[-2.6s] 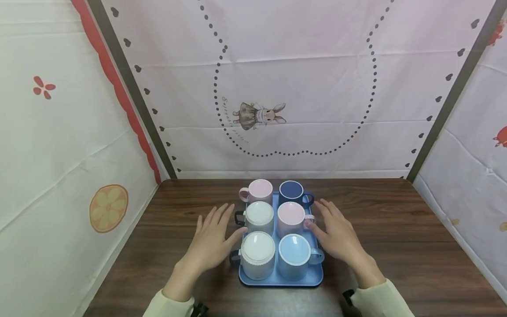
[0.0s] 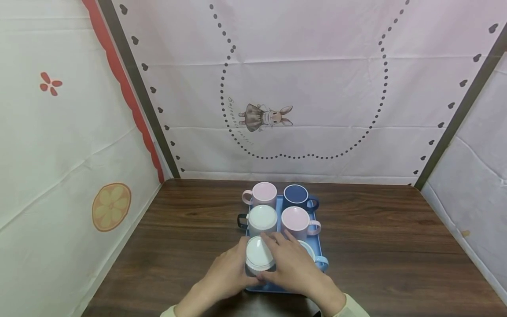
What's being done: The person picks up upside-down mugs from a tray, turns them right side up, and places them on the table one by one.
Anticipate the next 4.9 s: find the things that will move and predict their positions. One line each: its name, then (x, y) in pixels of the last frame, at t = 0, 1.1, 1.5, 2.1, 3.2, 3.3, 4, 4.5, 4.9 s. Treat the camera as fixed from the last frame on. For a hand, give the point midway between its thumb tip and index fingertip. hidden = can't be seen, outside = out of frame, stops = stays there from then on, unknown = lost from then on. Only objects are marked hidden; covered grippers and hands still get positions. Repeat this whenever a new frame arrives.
white ribbed mug with black handle: (260, 258) (258, 254) (260, 245) (266, 237) (274, 231) (274, 230) (277, 228) (285, 230) (288, 232)
left hand: (249, 258) (247, 254) (248, 247) (255, 239) (266, 232) (265, 231) (264, 227) (273, 234) (276, 238)
right hand: (249, 252) (247, 250) (247, 241) (254, 233) (277, 222) (278, 222) (284, 217) (286, 217) (282, 222)

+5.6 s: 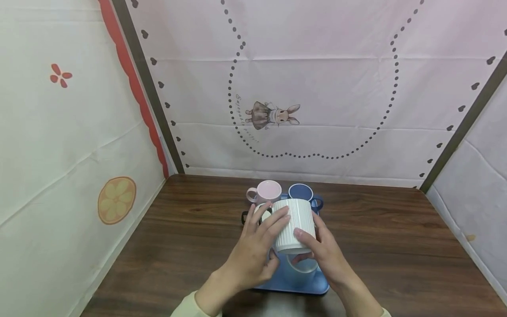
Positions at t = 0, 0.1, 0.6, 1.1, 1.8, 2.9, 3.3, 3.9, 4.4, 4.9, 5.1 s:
white ribbed mug with black handle: (293, 226) (294, 225) (295, 226) (294, 227) (294, 229) (292, 233) (290, 235) (286, 233) (284, 232) (278, 228) (276, 226)
left hand: (269, 232) (263, 228) (252, 212) (255, 209) (258, 219) (258, 222) (256, 222) (250, 222) (250, 222) (244, 220) (242, 218)
right hand: (288, 217) (288, 217) (286, 219) (284, 222) (283, 227) (282, 231) (294, 223) (315, 222) (315, 240) (312, 248) (312, 249)

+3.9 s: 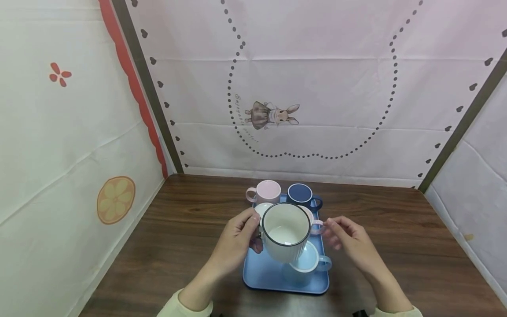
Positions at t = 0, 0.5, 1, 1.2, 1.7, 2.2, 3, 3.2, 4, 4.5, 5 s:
white ribbed mug with black handle: (285, 232) (283, 232) (278, 228) (275, 225) (264, 215) (242, 202) (221, 195) (219, 196) (200, 194) (194, 192) (194, 191)
left hand: (250, 222) (249, 222) (243, 219) (241, 218) (228, 209) (209, 199) (191, 195) (189, 196) (176, 198) stops
right hand: (315, 222) (314, 240) (312, 248) stops

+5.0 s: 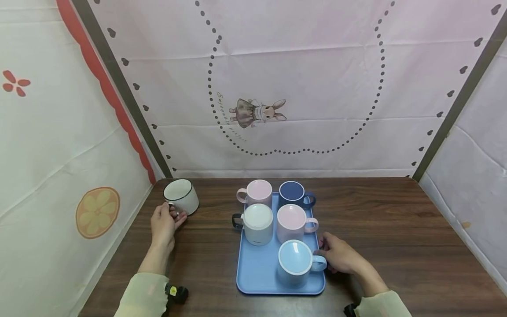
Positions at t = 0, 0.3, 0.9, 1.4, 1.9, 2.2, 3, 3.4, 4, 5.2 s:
left hand: (161, 204) (160, 204) (160, 209) (185, 214) (212, 229) (232, 239) (268, 254) (279, 258) (287, 261) (291, 252)
right hand: (306, 249) (307, 249) (306, 249) (306, 249) (306, 248) (307, 248) (307, 244) (306, 255) (305, 265) (309, 259)

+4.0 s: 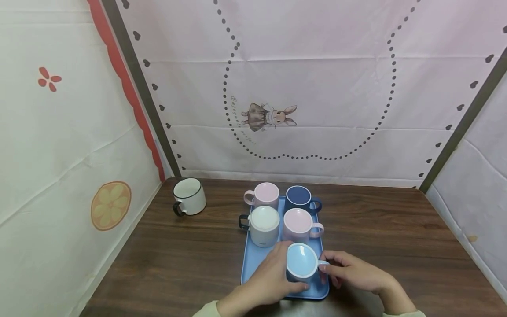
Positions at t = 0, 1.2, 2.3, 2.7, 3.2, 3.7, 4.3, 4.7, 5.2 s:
light blue mug: (301, 265) (301, 256) (298, 252) (302, 249) (302, 249) (297, 254) (291, 252) (290, 251) (288, 249)
left hand: (292, 263) (297, 254) (292, 246) (275, 242) (278, 264) (278, 253) (276, 243) (278, 248) (279, 248)
right hand: (310, 268) (315, 262) (314, 255) (317, 253) (317, 252) (313, 259) (303, 267) (299, 270) (305, 257)

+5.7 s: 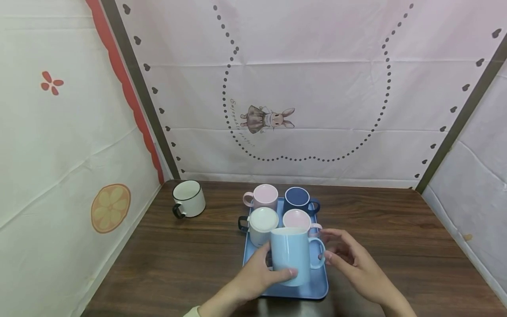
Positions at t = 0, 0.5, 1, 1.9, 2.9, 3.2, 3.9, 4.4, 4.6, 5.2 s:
light blue mug: (290, 256) (295, 259) (299, 262) (299, 266) (301, 265) (303, 262) (308, 257) (320, 248) (327, 243) (349, 222)
left hand: (281, 253) (285, 257) (287, 264) (287, 267) (257, 259) (241, 263) (234, 273) (234, 273) unknown
right hand: (313, 241) (313, 248) (315, 254) (310, 263) (314, 264) (314, 262) (319, 259) (331, 252) (339, 247) (356, 229)

